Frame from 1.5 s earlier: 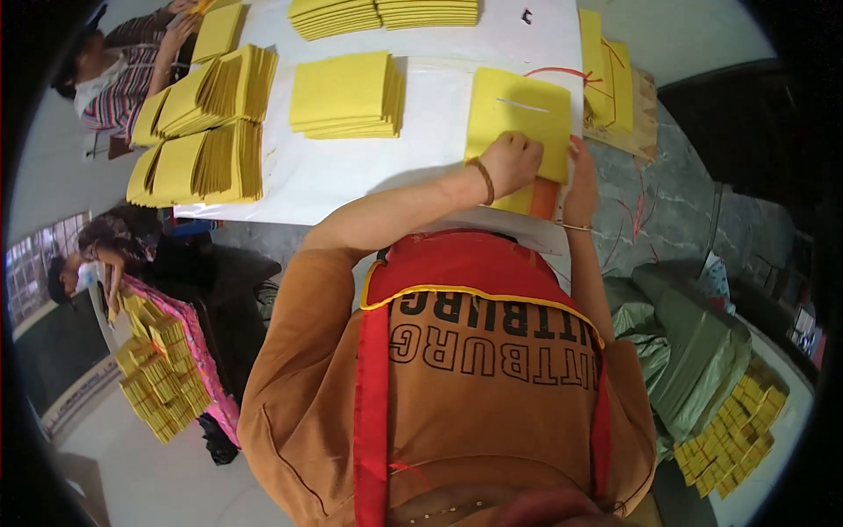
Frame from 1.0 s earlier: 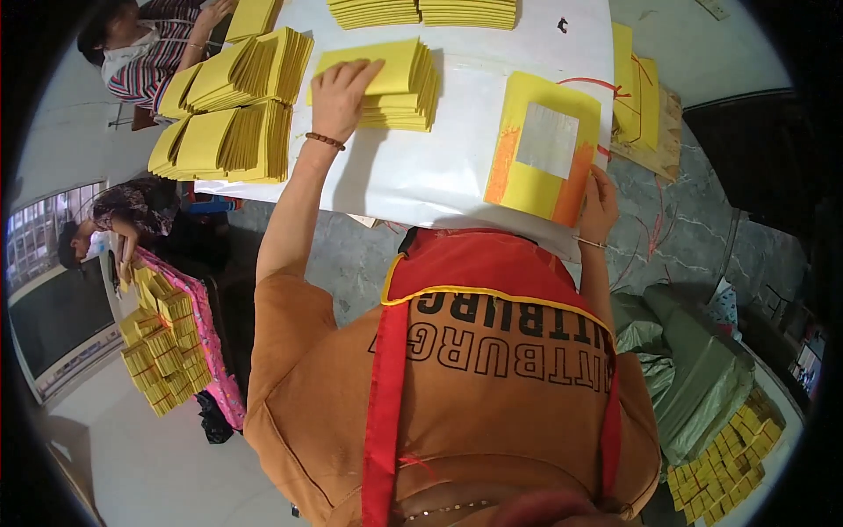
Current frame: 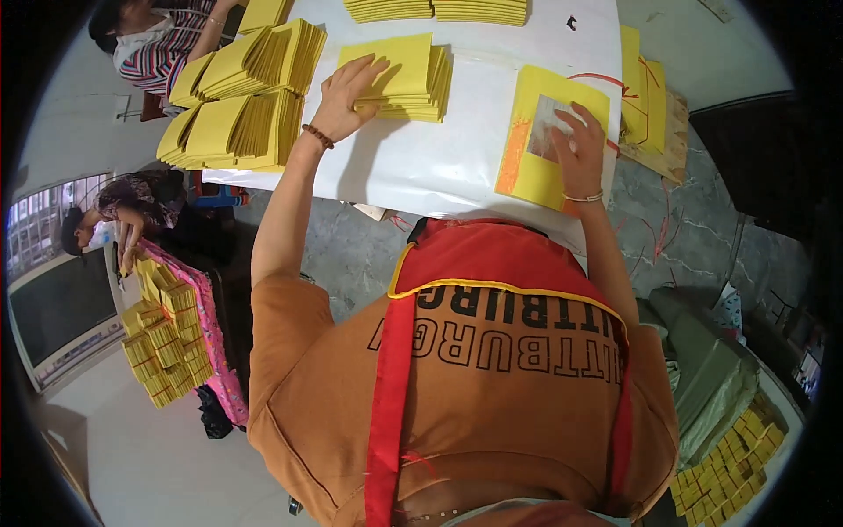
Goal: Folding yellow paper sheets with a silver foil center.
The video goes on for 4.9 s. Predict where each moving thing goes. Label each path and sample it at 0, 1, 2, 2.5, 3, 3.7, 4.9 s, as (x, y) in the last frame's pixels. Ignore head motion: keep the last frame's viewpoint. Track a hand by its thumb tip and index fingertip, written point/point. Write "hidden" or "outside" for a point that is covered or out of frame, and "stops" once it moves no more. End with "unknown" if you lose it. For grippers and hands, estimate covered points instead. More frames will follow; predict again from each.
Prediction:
yellow paper with silver foil: (553, 137) (553, 131) (554, 127) (549, 141) (545, 142) (548, 143) (399, 71)
left hand: (377, 106)/(390, 66) (529, 175)/(528, 170) (511, 156)/(533, 145) (517, 136)/(508, 136) (513, 129)/(506, 114) (542, 195)/(558, 159) (390, 96)/(404, 72)
right hand: (556, 133)/(560, 116) (583, 171)/(581, 159) (585, 181)/(578, 166) (582, 171)/(588, 158) (580, 162)/(590, 151) (563, 164)/(574, 138) (434, 67)/(444, 63)

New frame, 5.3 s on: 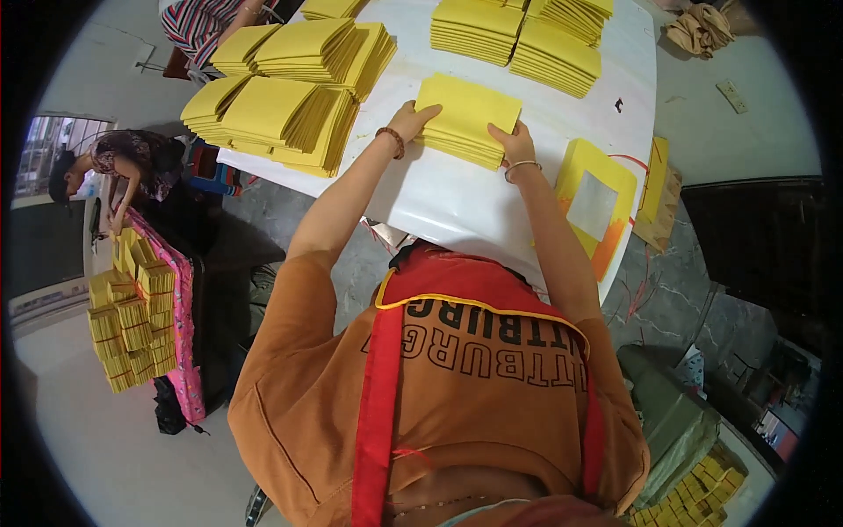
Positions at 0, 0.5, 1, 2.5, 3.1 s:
stack of folded yellow papers: (466, 121) (475, 143) (479, 148) (497, 132) (513, 134)
yellow paper with silver foil: (469, 107) (476, 147) hidden hidden hidden
left hand: (437, 105)/(430, 105) (446, 143)/(448, 110) (441, 188)/(446, 121) (478, 162)/(465, 103) (474, 187)/(476, 120)
right hand: (487, 125)/(495, 117) (499, 162)/(529, 133) (485, 192)/(527, 137) (498, 171)/(503, 143) (494, 172)/(509, 135)

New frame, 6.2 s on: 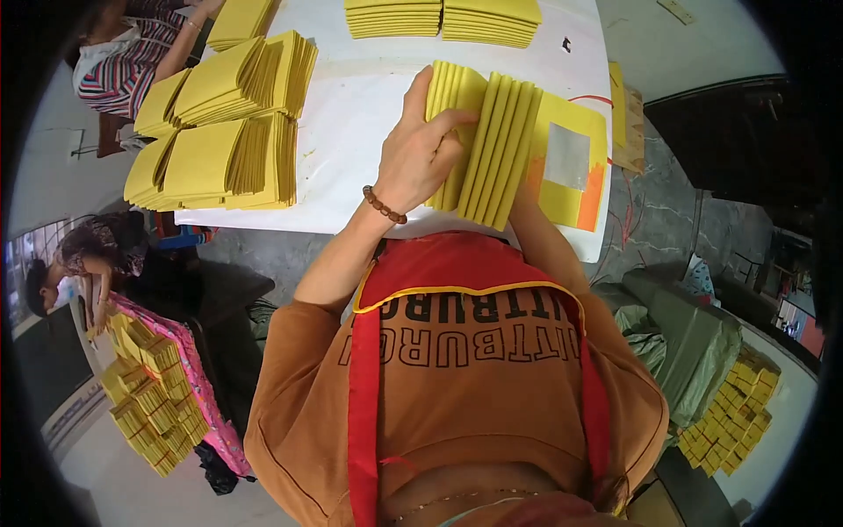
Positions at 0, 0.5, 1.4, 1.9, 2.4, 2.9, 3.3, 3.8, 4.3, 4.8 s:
stack of folded yellow papers: (482, 145) (460, 127) (382, 49) (383, 53) (384, 42) stops
left hand: (450, 139)/(469, 116) (460, 141)/(445, 102) (372, 57)/(344, 78) (356, 59)/(322, 79) (323, 85)/(322, 93) (522, 158)/(504, 139) (529, 170)/(518, 144) (534, 169)/(525, 137) (533, 167)/(536, 145) (535, 177)/(542, 154)

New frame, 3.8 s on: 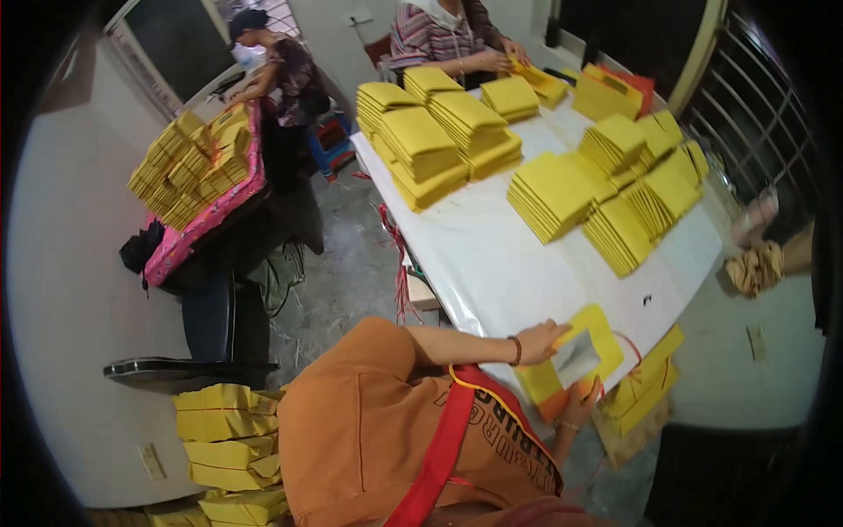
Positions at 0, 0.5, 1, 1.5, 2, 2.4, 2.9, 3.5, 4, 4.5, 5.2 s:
yellow paper with silver foil: (574, 360) (575, 361) (573, 358) (573, 357) (575, 356) (576, 356) (575, 355) (576, 355) (576, 354) (579, 354) (560, 369)
left hand: (553, 351)/(568, 327) (554, 353)/(569, 342) (550, 350)/(567, 340) (526, 380)/(544, 373) (538, 372)/(540, 370) (540, 367)/(538, 366) (541, 367)/(538, 368) (537, 385)/(560, 382) (522, 386)/(554, 390) (547, 370)/(554, 363) (519, 353)/(535, 364)
right hand: (577, 385)/(599, 374) (577, 387)/(596, 381) (557, 396)/(568, 386) (557, 395)/(566, 387) (568, 395)/(568, 386) (579, 396)/(568, 386) (550, 405)/(563, 391) (558, 401)/(563, 390) (568, 399)/(567, 389) (566, 396)/(573, 385) (543, 414)/(547, 402)

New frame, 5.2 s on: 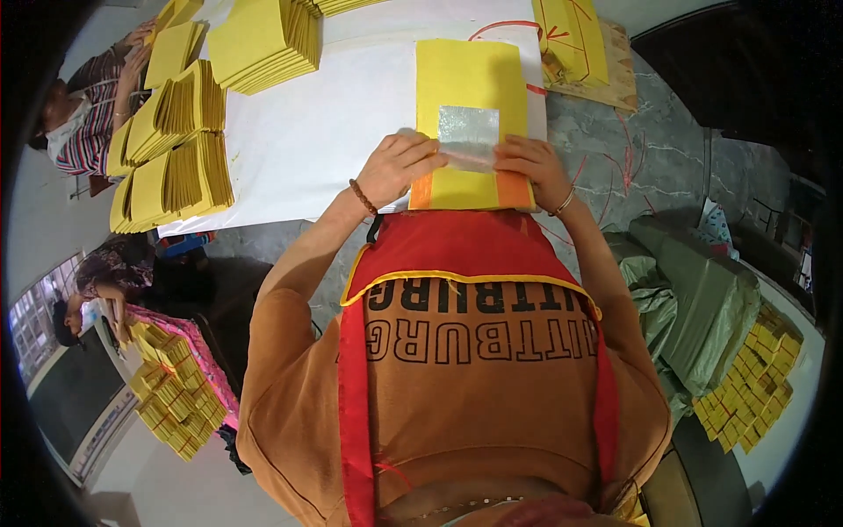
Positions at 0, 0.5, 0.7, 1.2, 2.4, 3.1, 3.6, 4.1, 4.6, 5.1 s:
yellow paper with silver foil: (469, 132) (474, 108) (472, 106) (471, 107) (471, 111) (355, 97) (347, 119) stops
left hand: (420, 167)/(444, 156) (433, 114)/(425, 121) (431, 110)/(424, 118) (460, 115)/(458, 79) (481, 150)/(493, 112) (358, 117)/(359, 84) (372, 144)/(360, 114) (399, 135)/(390, 113) (448, 165)/(451, 155) (443, 148)/(443, 147)
right hand: (512, 177)/(501, 165) (509, 127)/(514, 116) (514, 124)/(524, 111) (511, 126)/(514, 112) (481, 136)/(498, 86) (537, 127)/(539, 107) (502, 137)/(501, 115) (498, 150)/(495, 130) (510, 134)/(501, 131) (515, 127)/(501, 130)

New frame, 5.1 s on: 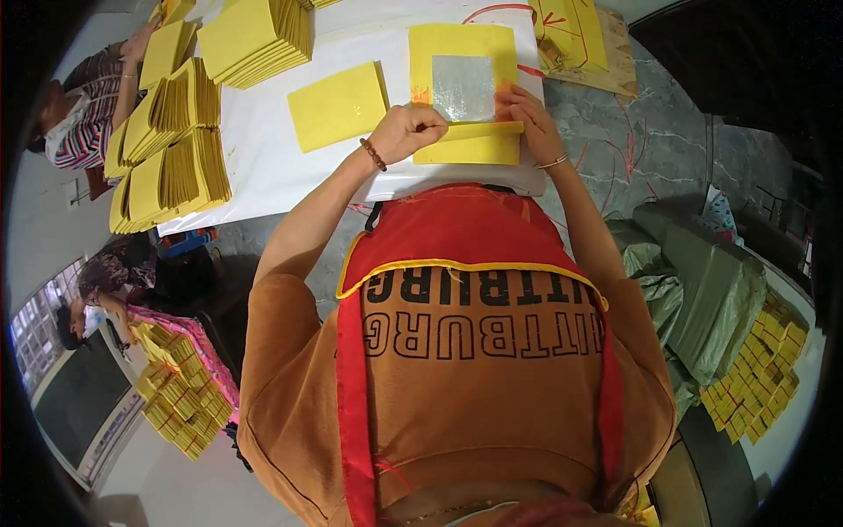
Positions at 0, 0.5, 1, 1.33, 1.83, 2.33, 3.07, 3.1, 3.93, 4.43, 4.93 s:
yellow paper with silver foil: (464, 87) (464, 85) (463, 86) (465, 86) (467, 90) (467, 116) (468, 101) (468, 100) (467, 102) (469, 102) (461, 94)
left hand: (440, 132)/(440, 131) (437, 128)/(440, 129) (450, 166)/(468, 138) (453, 144)/(455, 134) (432, 142)/(435, 94) (426, 156)/(440, 141) (428, 119)/(404, 82) (428, 119)/(403, 81) (487, 117)/(487, 84) (482, 127)/(484, 91) (461, 120)/(477, 84)
right hand: (513, 109)/(499, 113) (501, 132)/(497, 111) (509, 125)/(497, 111) (513, 126)/(501, 107) (507, 121)/(502, 102) (511, 161)/(505, 143) (511, 113)/(513, 99) (512, 112)/(513, 98) (509, 114)/(513, 102) (486, 123)/(493, 90) (539, 95)/(537, 76)

